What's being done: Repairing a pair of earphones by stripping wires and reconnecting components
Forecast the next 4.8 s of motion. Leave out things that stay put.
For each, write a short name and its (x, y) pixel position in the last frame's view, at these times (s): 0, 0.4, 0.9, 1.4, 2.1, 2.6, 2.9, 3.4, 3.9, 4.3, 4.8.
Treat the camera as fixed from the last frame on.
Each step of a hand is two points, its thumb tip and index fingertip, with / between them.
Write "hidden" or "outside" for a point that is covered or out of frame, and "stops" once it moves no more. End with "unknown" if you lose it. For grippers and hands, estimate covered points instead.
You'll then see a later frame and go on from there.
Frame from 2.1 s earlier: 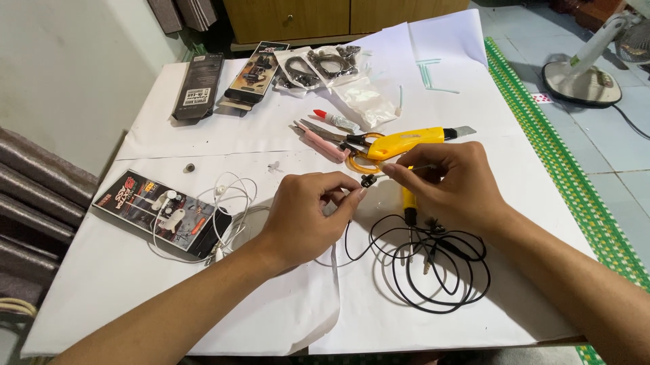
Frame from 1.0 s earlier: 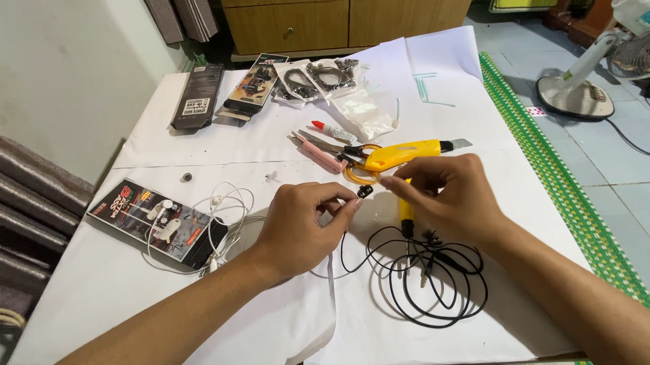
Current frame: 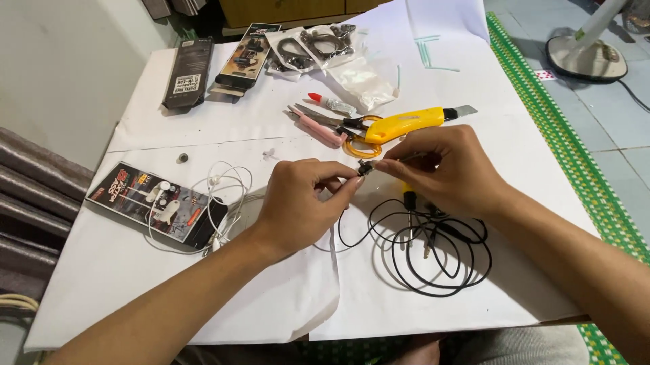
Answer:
thin pale green stick: (411, 157) (425, 145) (414, 164) (416, 157) (410, 163) (414, 161) (414, 161) (415, 161) (401, 163) (390, 164) (376, 166)
left hand: (355, 182)/(359, 182) (354, 183)/(357, 183) (354, 184)/(357, 181) (354, 180)/(359, 182) (353, 181)/(360, 177) (354, 182)/(359, 178) (355, 181)/(360, 180) (357, 181)/(360, 177) (352, 171)/(358, 184) (354, 172)/(363, 183) (365, 172)/(366, 184)
right hand: (385, 166)/(383, 166) (397, 148)/(395, 149) (388, 173)/(385, 168) (391, 158)/(391, 156) (387, 171)/(386, 168) (390, 167)/(388, 166) (388, 166)/(389, 165) (389, 164)/(389, 163) (398, 146)/(394, 135) (382, 175)/(376, 162) (381, 183)/(380, 181)

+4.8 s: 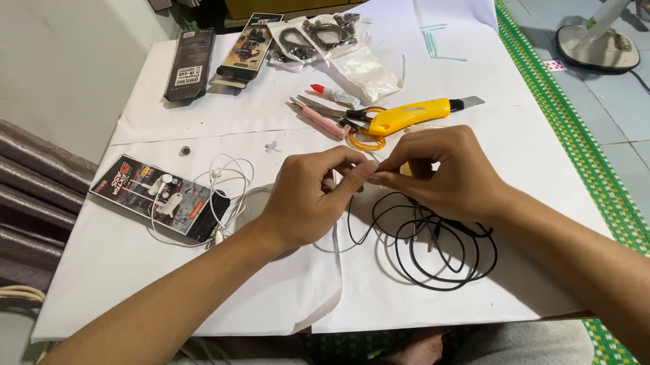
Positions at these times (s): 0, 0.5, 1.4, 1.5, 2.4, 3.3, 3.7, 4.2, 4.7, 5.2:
yellow-handled screwdriver: (407, 170) (407, 170) (407, 170) (407, 170) (407, 170) (453, 122) (445, 160) (512, 157) stops
pink craft knife: (322, 121) (322, 121) (322, 121) (322, 121) (322, 121) (322, 121) (322, 121) (305, 124) (422, 149) (414, 161)
left hand: (367, 164)/(368, 176) (366, 168)/(366, 186) (366, 162)/(370, 165) (364, 163)/(369, 164) (354, 164)/(360, 168) (348, 159)/(336, 190) (350, 171)/(336, 195) (342, 175)/(331, 193) (349, 182)/(346, 185) (360, 200)/(360, 183)
right hand: (383, 176)/(382, 174) (379, 178)/(376, 181) (381, 175)/(376, 169) (381, 174)/(376, 169) (425, 160)/(401, 152) (481, 104)/(460, 103) (432, 126)/(418, 126) (320, 130)/(318, 118) (410, 145)/(411, 153) (399, 158)/(418, 169)

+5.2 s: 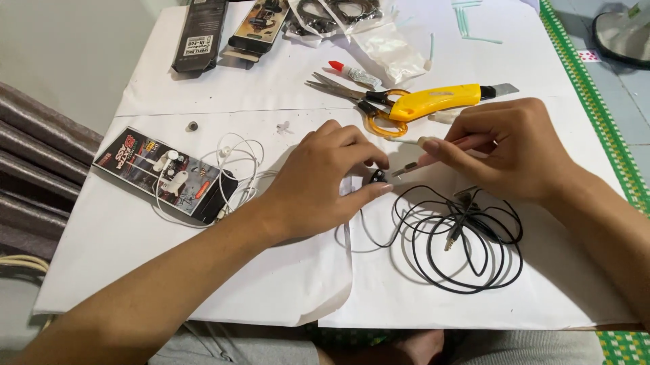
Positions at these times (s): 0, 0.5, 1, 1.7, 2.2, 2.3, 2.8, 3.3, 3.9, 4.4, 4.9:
left hand: (382, 189)/(384, 171) (379, 195)/(389, 176) (385, 201)/(386, 184) (385, 194)/(396, 173) (383, 193)/(394, 171) (379, 192)/(396, 171) (375, 193)/(394, 177) (373, 190)/(394, 180) (376, 190)/(390, 182) (380, 188)/(389, 170) (368, 177)/(384, 170)
right hand: (429, 146)/(448, 160) (426, 151)/(442, 160) (425, 155)/(440, 159) (429, 150)/(446, 157) (424, 151)/(445, 154) (424, 155)/(443, 158) (425, 162)/(445, 160) (415, 169)/(439, 167) (422, 162)/(443, 164) (431, 143)/(435, 153) (430, 145)/(437, 157)

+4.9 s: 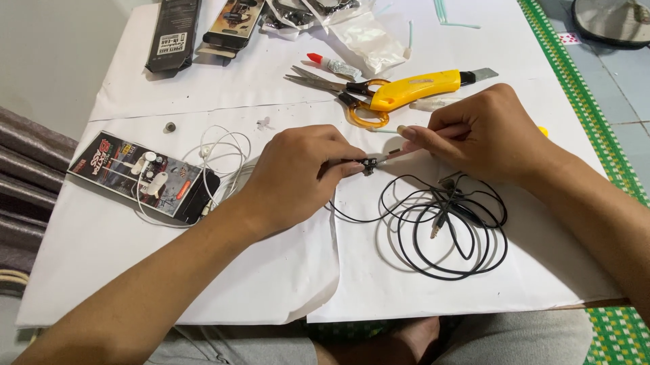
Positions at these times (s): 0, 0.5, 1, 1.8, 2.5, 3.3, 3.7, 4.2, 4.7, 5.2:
pink craft knife: (427, 139) (427, 146) (422, 138) (426, 141) (431, 141) (429, 141) (432, 139) (431, 141) (433, 140) (441, 130)
right hand: (410, 132)/(419, 144) (405, 154)/(428, 153) (398, 144)/(423, 147) (399, 141)/(431, 153) (409, 136)/(434, 147) (404, 137)/(432, 152) (408, 136)/(437, 151) (407, 139)/(432, 153) (408, 137)/(436, 152) (417, 126)/(440, 137)

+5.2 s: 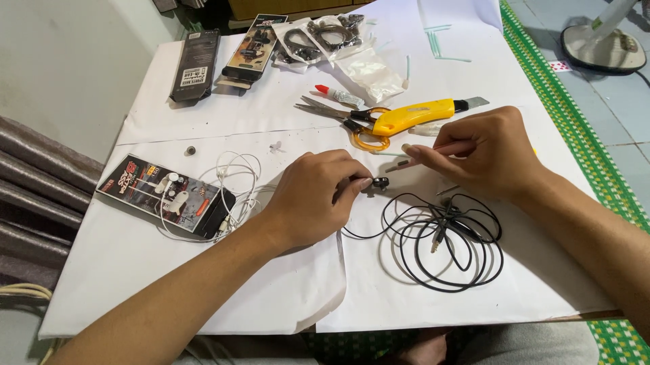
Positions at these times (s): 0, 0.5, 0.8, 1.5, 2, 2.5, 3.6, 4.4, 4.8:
pink craft knife: (437, 152) (437, 151) (434, 155) (422, 169) (433, 156) (428, 158) (429, 160) (435, 154) (438, 148)
left hand: (359, 185)/(364, 187) (362, 177)/(358, 187) (361, 178)/(355, 191) stops
right hand: (414, 149)/(436, 158) (416, 148)/(434, 162) (411, 154)/(431, 162) (398, 178)/(423, 174) (413, 157)/(436, 161) (406, 160)/(425, 163) (406, 159)/(433, 169) (412, 147)/(431, 163) (418, 139)/(440, 160)

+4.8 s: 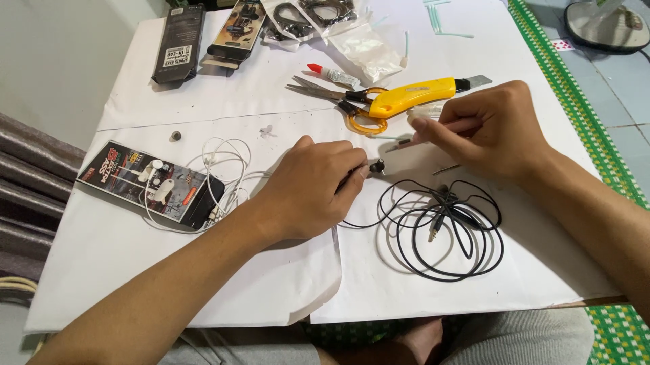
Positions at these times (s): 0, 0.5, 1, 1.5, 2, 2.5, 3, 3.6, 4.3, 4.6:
pink craft knife: (440, 131) (431, 143) (437, 136) (432, 133) (419, 139) (404, 145) stops
right hand: (418, 122)/(442, 143) (402, 143)/(425, 151) (411, 131)/(426, 142) (410, 146)/(422, 141) (414, 125)/(408, 131) (406, 123)/(415, 154) (402, 128)/(403, 142) (401, 131)/(418, 150) (411, 127)/(429, 147) (408, 127)/(427, 145)

